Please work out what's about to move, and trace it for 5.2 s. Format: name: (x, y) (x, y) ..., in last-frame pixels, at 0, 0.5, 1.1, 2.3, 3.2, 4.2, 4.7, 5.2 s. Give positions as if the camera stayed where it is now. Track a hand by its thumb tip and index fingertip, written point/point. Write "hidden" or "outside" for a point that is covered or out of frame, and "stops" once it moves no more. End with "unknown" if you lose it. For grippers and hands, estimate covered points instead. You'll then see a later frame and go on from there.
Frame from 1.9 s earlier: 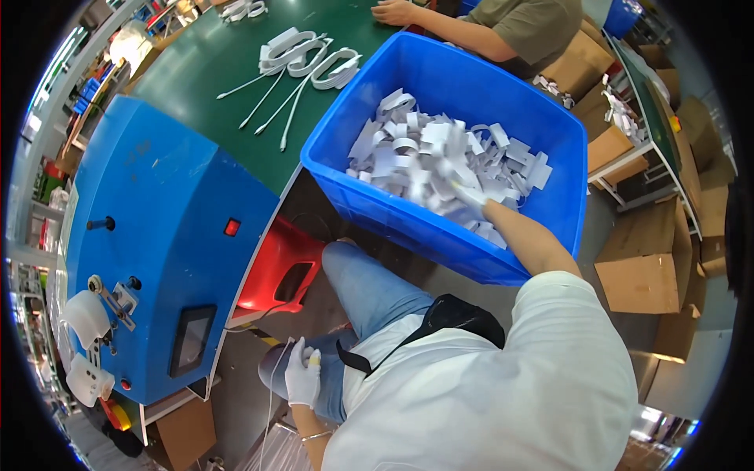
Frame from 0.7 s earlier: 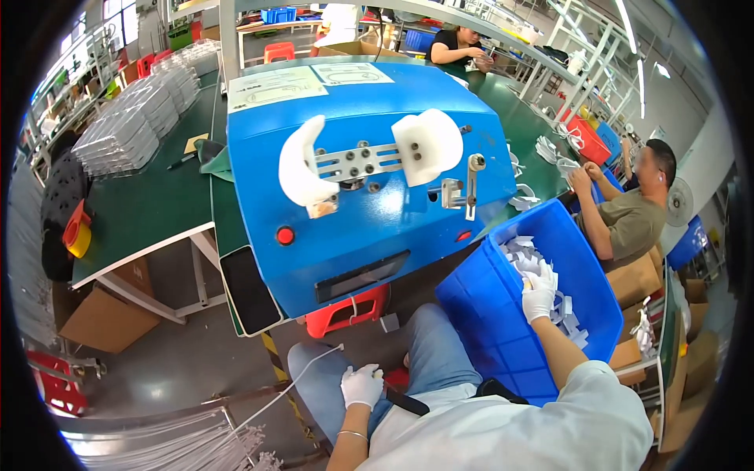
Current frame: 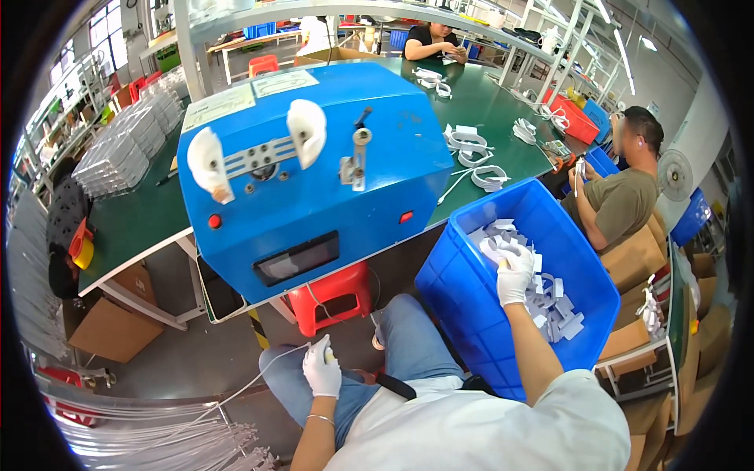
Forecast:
white cardboard cable sleeve: (500, 250) (493, 211) (455, 242) (405, 288) (262, 136) (253, 144) (252, 143) (262, 138)
left hand: (328, 350)/(327, 338) (340, 305)/(347, 290) (374, 279)/(379, 265) (382, 252)/(367, 207) (194, 135)/(199, 123) (188, 146)/(194, 137) (188, 133)/(197, 135) (201, 148)/(202, 133)
right hand: (503, 258)/(502, 250) (510, 214)/(508, 205) (475, 217)/(459, 216) (430, 270)/(429, 275) (329, 103)/(312, 97) (305, 102)/(290, 102) (310, 96)/(305, 94) (322, 97)/(315, 99)

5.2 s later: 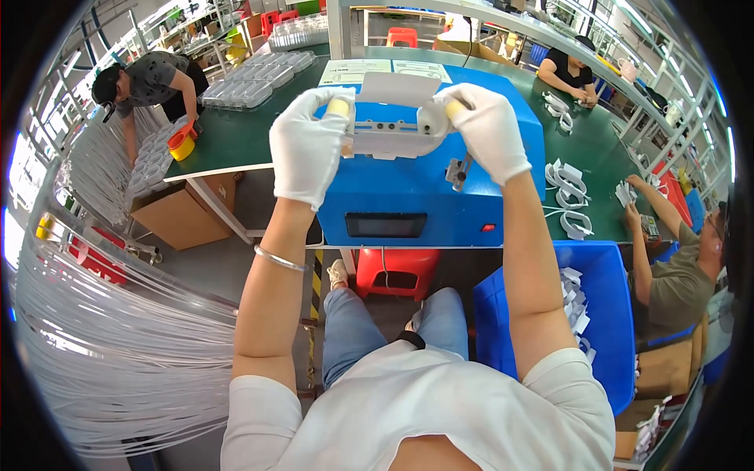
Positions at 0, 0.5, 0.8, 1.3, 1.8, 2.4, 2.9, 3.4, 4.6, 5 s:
white cable: hidden hidden hidden hidden hidden hidden (228, 224) (481, 225) (543, 210) (558, 203)
left hand: (339, 108)/(343, 97) (324, 101)/(333, 105) (371, 168)/(382, 164) (270, 212)/(271, 199) (79, 263)/(60, 277) (70, 276)/(69, 291) (275, 263)/(293, 279) (387, 250)/(381, 242) (304, 159)/(317, 162) (330, 140)/(330, 144)
right hand: (448, 102)/(442, 101) (439, 107)/(427, 106) (422, 89)/(417, 72) (506, 139)/(499, 113) (462, 222)/(452, 212) (458, 241)/(449, 232) (395, 228)/(382, 207) (490, 231)/(474, 232) (546, 219)/(544, 230) (562, 211)/(557, 216)

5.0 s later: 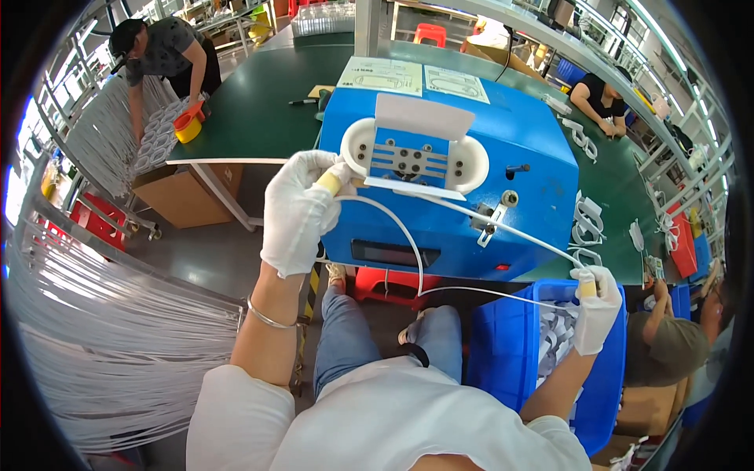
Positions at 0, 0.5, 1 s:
white cable: (588, 276) (636, 222) (614, 202)
left hand: (342, 162)/(342, 165) (349, 187)/(333, 161) (356, 320)/(355, 305)
right hand: (584, 269)/(577, 272) (631, 207)/(626, 205) (608, 181)/(604, 181)

